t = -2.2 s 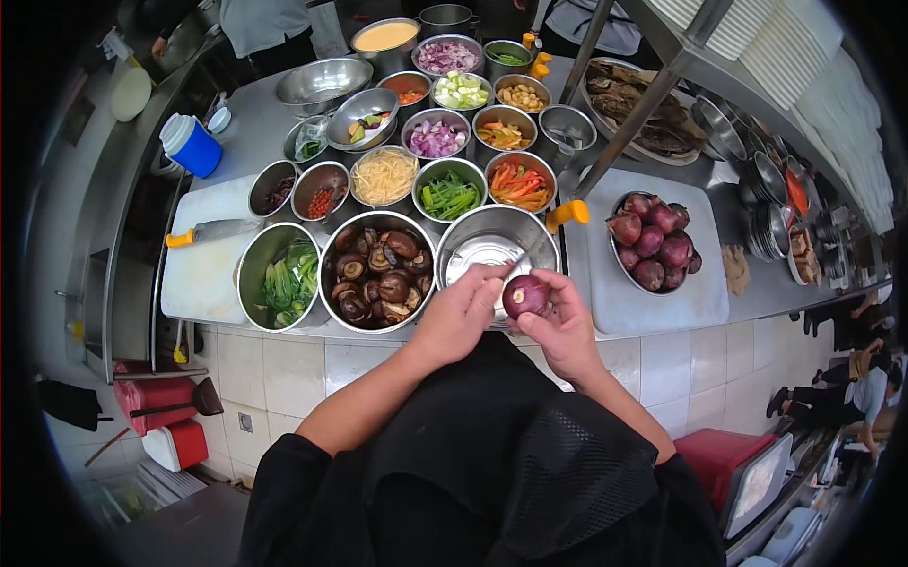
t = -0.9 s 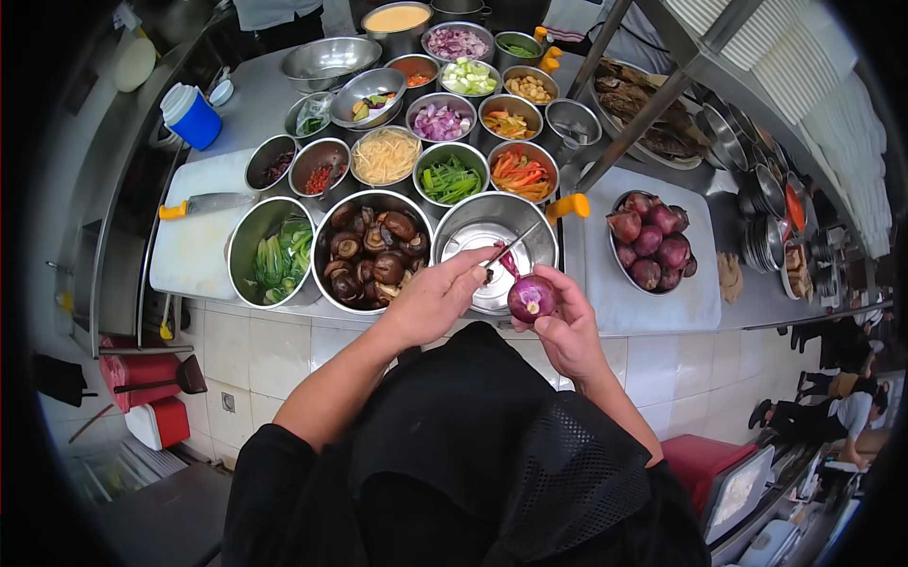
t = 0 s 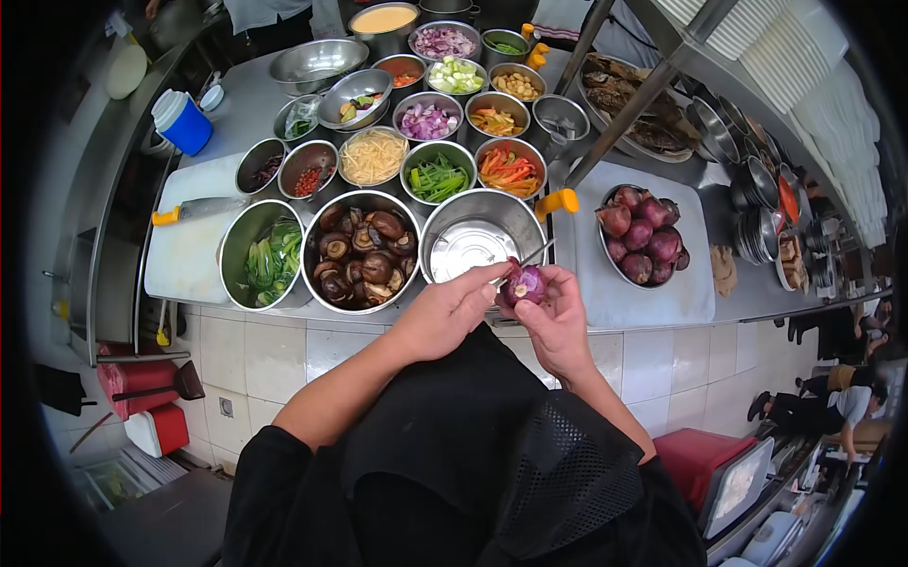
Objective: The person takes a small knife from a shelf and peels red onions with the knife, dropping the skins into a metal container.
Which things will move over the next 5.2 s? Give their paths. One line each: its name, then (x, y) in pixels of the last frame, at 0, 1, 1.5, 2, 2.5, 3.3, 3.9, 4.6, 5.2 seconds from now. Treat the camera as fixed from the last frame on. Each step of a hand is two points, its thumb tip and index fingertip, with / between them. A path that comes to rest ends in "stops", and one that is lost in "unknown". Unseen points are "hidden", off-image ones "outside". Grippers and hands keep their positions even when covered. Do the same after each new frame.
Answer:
small paring knife: (526, 261) (533, 284) (501, 242) (520, 270) (502, 250) (523, 295) (516, 274) (528, 287) (513, 278)
left hand: (491, 299)/(501, 264) (491, 309)/(507, 273) (470, 272)/(480, 254) (487, 287)/(503, 255) (470, 274)/(468, 251) (486, 307)/(505, 267) (484, 296)/(501, 266) (489, 301)/(506, 267) (485, 293)/(493, 255)
right hand: (519, 304)/(536, 272) (518, 304)/(538, 276) (519, 310)/(537, 274) (523, 306)/(532, 267) (526, 294)/(527, 253) (526, 297)/(520, 255) stops

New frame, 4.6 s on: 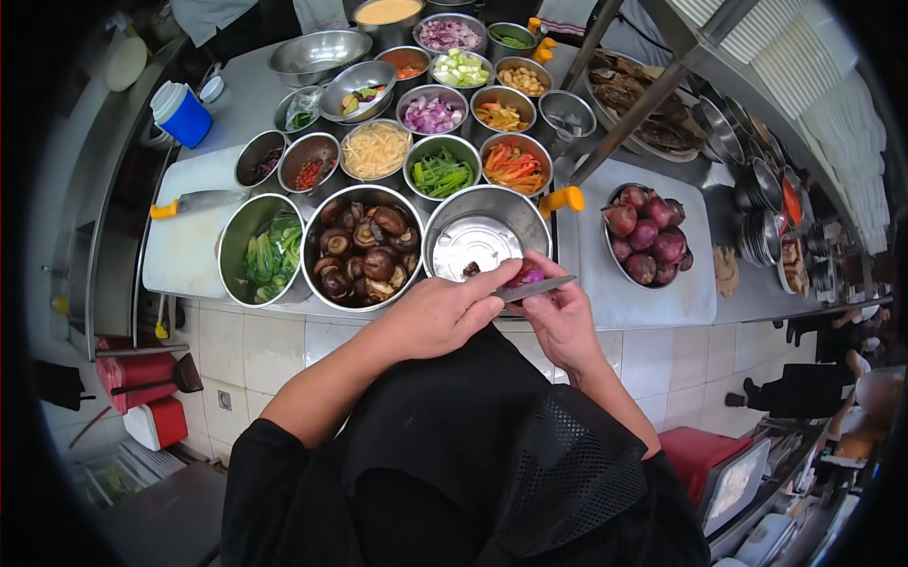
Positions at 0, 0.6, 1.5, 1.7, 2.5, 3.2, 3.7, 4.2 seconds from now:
small paring knife: (533, 288) (519, 279) (526, 266) (537, 283) (523, 269) (517, 267) (517, 248) (538, 277)
left hand: (494, 301)/(511, 267) (490, 294)/(498, 254) (496, 295)/(509, 265) (502, 299)/(512, 255) (489, 297)/(506, 262) (488, 290)/(502, 252) (487, 276)/(502, 249) (496, 292)/(507, 251)

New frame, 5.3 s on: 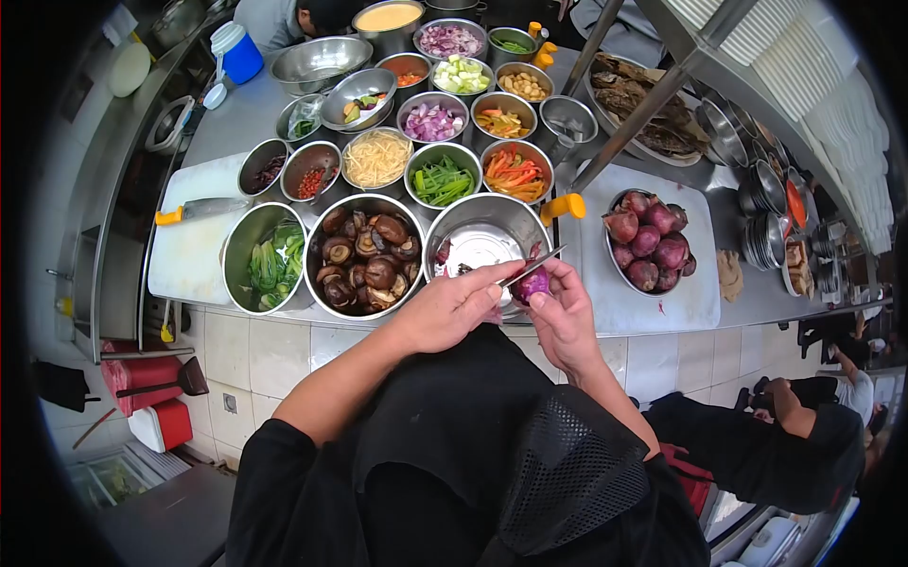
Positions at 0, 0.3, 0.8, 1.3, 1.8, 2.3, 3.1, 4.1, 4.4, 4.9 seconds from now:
red onion: (531, 283) (531, 283) (532, 279) (543, 269) (511, 264) (507, 258) (516, 257) (524, 255) stops
small paring knife: (531, 266) (536, 272) (533, 269) (508, 251) (501, 261) (517, 257) (501, 211) (531, 261) (528, 260) (524, 249)
left hand: (500, 296)/(516, 264) (500, 299)/(516, 259) (497, 295)/(513, 261) (478, 282)/(467, 250) (472, 282)/(480, 236) (476, 285)/(496, 252) (470, 247)/(480, 219) (493, 281)/(510, 243) (492, 279)/(507, 242) (490, 272)/(507, 244)
right hand: (533, 296)/(539, 263) (531, 294)/(537, 263) (532, 290)/(535, 259) (549, 283)/(545, 246) (512, 275)/(517, 245) (509, 275)/(513, 240) (520, 270)/(521, 235) (528, 272)/(527, 234) stops

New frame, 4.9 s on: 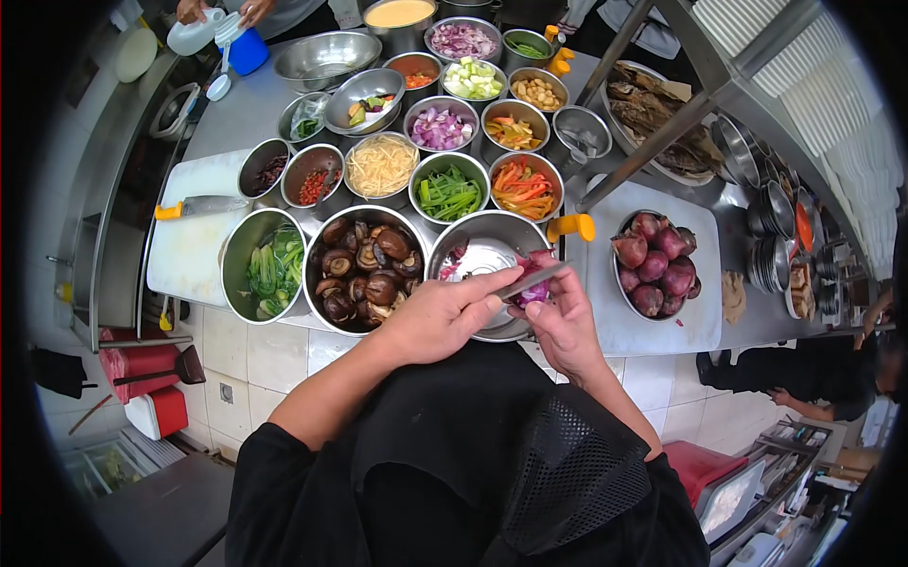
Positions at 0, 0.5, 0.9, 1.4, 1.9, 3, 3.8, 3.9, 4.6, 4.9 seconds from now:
small paring knife: (531, 281) (534, 289) (529, 281) (527, 269) (534, 293) (536, 292) (524, 273) (528, 290) (535, 300) (531, 284)
right hand: (529, 306)/(536, 260) (532, 304)/(534, 261) (531, 305)/(532, 263) (532, 310)/(537, 260) (531, 306)/(528, 266) (525, 311)/(521, 275) (531, 313)/(530, 273) (530, 313)/(532, 270) (526, 314)/(531, 262) (526, 316)/(533, 262)

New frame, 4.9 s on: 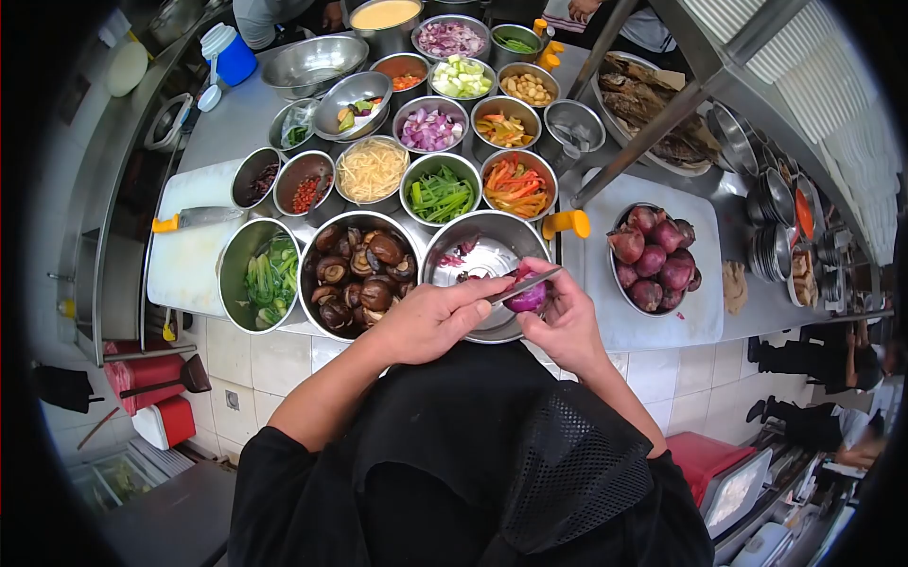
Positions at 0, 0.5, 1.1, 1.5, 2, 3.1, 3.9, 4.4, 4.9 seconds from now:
small paring knife: (524, 285) (526, 279) (529, 294) (519, 280) (528, 293) (507, 264) (538, 293) (537, 304) (539, 287)
left hand: (483, 314)/(506, 279) (486, 312)/(506, 284) (489, 321)/(512, 288) (485, 315)/(498, 273) (490, 322)/(505, 272) (487, 294)/(497, 257) (501, 316)/(524, 276) (500, 325)/(525, 276) (500, 312)/(522, 280)
right hand: (520, 317)/(526, 263) (524, 322)/(529, 265) (527, 325)/(533, 270) (525, 321)/(534, 269) (522, 307)/(538, 265) (536, 308)/(548, 266) (530, 313)/(533, 273) (533, 312)/(535, 269) (538, 312)/(545, 267)

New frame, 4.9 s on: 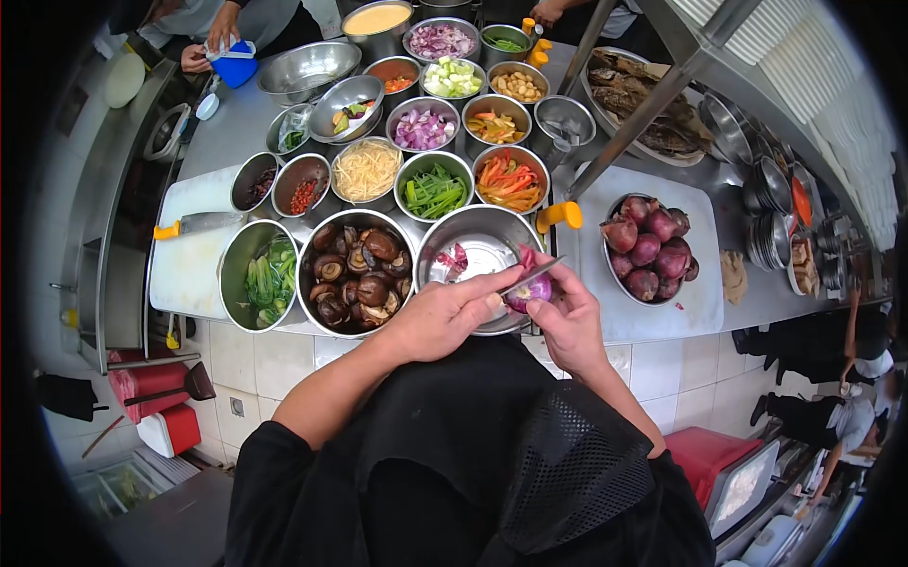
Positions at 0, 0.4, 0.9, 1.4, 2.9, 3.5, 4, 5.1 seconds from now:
red onion: (529, 291) (532, 291) (533, 287) (543, 289) (532, 285) (532, 283) (525, 298) (718, 297)
small paring knife: (531, 275) (501, 233) (530, 267) (509, 247) (537, 261) (503, 253) hidden (481, 261)
left hand: (492, 301)/(514, 269) (470, 268)/(481, 240) (489, 298)/(510, 265) (480, 277)/(489, 257) (496, 290)/(514, 259) (474, 280)/(481, 258) (489, 304)/(497, 278) (470, 290)/(459, 263)
right hand: (531, 301)/(536, 257) (538, 308)/(547, 269) (535, 302)/(543, 266) (554, 298)/(548, 262) (553, 279)/(536, 263) (553, 291)/(536, 257) (524, 316)/(533, 268) (726, 293)/(725, 294)

